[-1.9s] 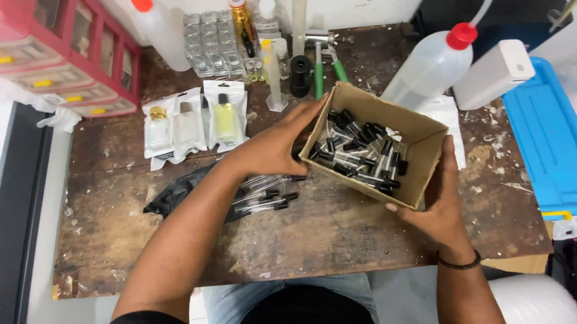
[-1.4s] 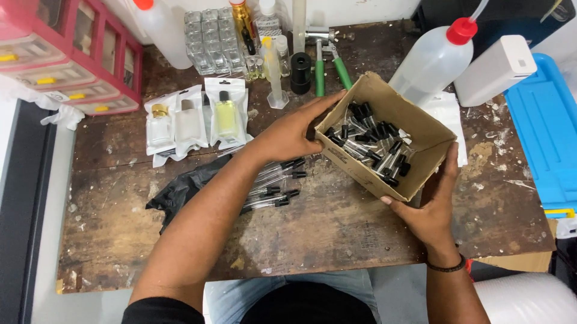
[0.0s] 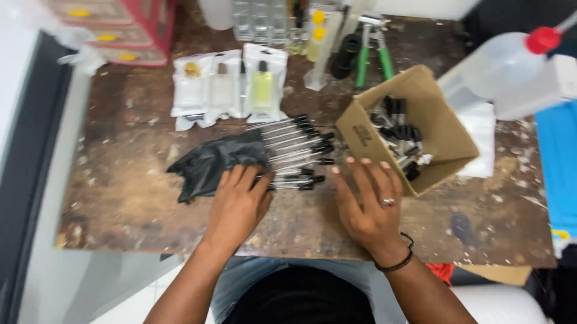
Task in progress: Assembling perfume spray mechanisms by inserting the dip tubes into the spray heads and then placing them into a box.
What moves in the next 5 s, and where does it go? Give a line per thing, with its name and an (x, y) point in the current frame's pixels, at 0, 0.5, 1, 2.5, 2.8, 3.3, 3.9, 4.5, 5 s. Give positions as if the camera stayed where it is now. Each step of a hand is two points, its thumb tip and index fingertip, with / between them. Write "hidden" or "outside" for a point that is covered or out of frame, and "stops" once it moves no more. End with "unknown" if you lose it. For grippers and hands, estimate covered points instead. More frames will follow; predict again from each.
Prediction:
cardboard box of spray parts: (406, 131) (422, 135) (439, 132) (422, 133) stops
left hand: (271, 195)/(275, 177) (373, 150)/(382, 103) (380, 157)/(388, 140) (241, 184)/(246, 183) (241, 189)/(244, 190) (261, 191)/(257, 177) stops
right hand: (337, 182)/(333, 170) (402, 180)/(421, 168) (455, 175)/(466, 167) (290, 192)/(286, 178) (291, 192)/(287, 177) (289, 194)/(285, 174) (295, 188)/(294, 168) stops

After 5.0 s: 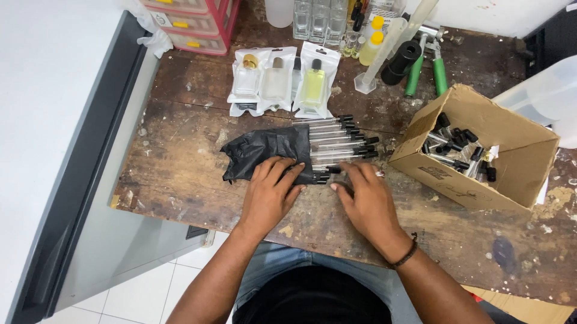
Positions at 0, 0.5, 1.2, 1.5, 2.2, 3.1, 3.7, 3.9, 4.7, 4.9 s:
left hand: (301, 184)/(304, 167) (308, 185)/(312, 170) (305, 181)/(313, 180) (310, 180)/(319, 183) (308, 187)/(301, 176) (304, 172)/(297, 168) (306, 172)/(301, 168) (305, 169)/(302, 167) (302, 162)/(297, 163) (301, 160)/(297, 162)
right hand: (336, 186)/(338, 165) (321, 188)/(314, 171) (327, 184)/(318, 173) (321, 184)/(313, 174) (320, 184)/(313, 171) (349, 188)/(349, 170) (342, 187)/(343, 168) (332, 187)/(336, 169) (320, 173)/(312, 164) (347, 160)/(347, 144)

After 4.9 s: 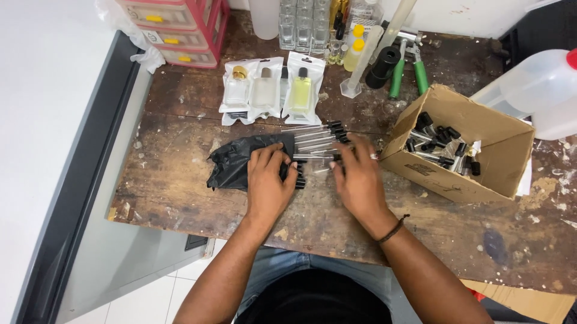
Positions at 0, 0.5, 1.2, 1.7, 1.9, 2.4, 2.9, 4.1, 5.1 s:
right hand: (336, 162)/(335, 146) (328, 176)/(327, 163) (322, 176)/(325, 164) (351, 187)/(350, 178) (339, 182)/(341, 175) (317, 175)/(318, 171) (314, 170)/(314, 161) (338, 156)/(336, 153) (331, 160)/(332, 154)

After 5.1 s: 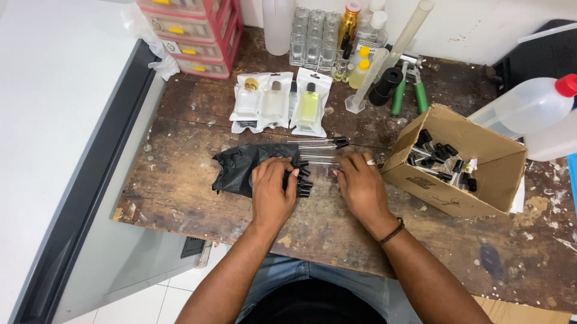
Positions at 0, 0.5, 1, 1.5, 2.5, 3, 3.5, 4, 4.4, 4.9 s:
bunch of clear tubes with black caps: (318, 156) (317, 155) (301, 176) (303, 175) (291, 175) (292, 174) (297, 174) (295, 175) (289, 179) (289, 181)
left hand: (295, 170)/(291, 173) (290, 169)/(287, 171) (291, 170)/(288, 172) (289, 168)/(286, 171) (279, 163)/(279, 167) stops
right hand: (337, 171)/(337, 165) (338, 167)/(341, 168) (300, 165)/(298, 164) (333, 168)/(335, 161) (299, 170)/(297, 164) (304, 164)/(296, 158) (333, 155)/(333, 152) (314, 168)/(311, 165) (291, 170)/(284, 162) (291, 170)/(287, 163)

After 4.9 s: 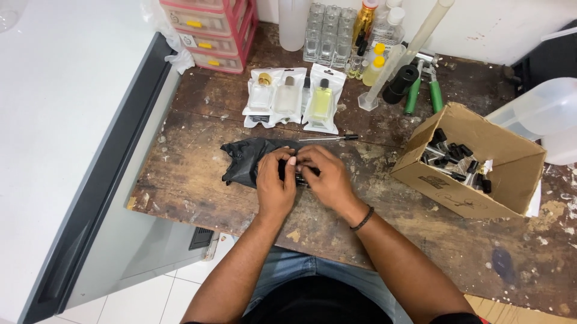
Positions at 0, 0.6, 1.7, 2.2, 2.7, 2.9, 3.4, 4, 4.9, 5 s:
black plastic bag: (256, 160) (255, 160) (255, 161) (258, 162) (256, 161) (257, 163) (260, 163) (264, 165) (292, 169) (294, 169)
bunch of clear tubes with black caps: (301, 176) (308, 170) (303, 171) (305, 165) (307, 169) (309, 169) (309, 165) (311, 169) stops
clear tube with black cap: (328, 139) (322, 140) (301, 154) hidden hidden hidden hidden hidden hidden hidden
left hand: (291, 157)/(290, 161) (290, 156)/(288, 160) (292, 157)/(290, 160) (297, 160)/(295, 162) (293, 158)/(291, 159) (295, 158)/(294, 160) (293, 157)/(294, 160) (288, 156)/(290, 159) (271, 152)/(279, 154) (270, 152)/(277, 154)
right hand: (303, 164)/(299, 157) (329, 148)/(330, 142) (312, 164)/(306, 157) (313, 169)/(322, 145) (314, 192)/(330, 145) (310, 190)/(333, 145) (312, 183)/(320, 142) (331, 182)/(327, 153) (321, 193)/(331, 162) (315, 188)/(327, 159)

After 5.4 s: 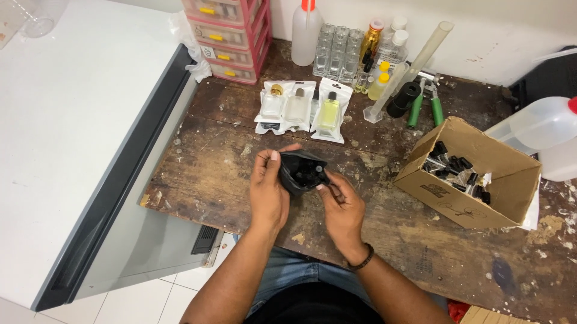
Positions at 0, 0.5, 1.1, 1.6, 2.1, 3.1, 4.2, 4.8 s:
black plastic bag: (299, 171) (276, 158) (269, 153) (273, 159) (286, 170) (326, 179) (242, 150) (238, 111)
left hand: (272, 152)/(278, 155) (251, 141)/(252, 140) (300, 181)/(257, 122) (292, 168)/(282, 146) (294, 159)/(287, 154) (314, 198)/(323, 158) (237, 138)/(232, 115) (238, 91)/(238, 79)
right hand: (321, 186)/(325, 172) (300, 162)/(301, 158) (288, 161)/(292, 158) (292, 158)/(301, 152) (302, 168)/(304, 153) (351, 186)/(348, 180) (244, 135)/(247, 121) (240, 105)/(243, 86)

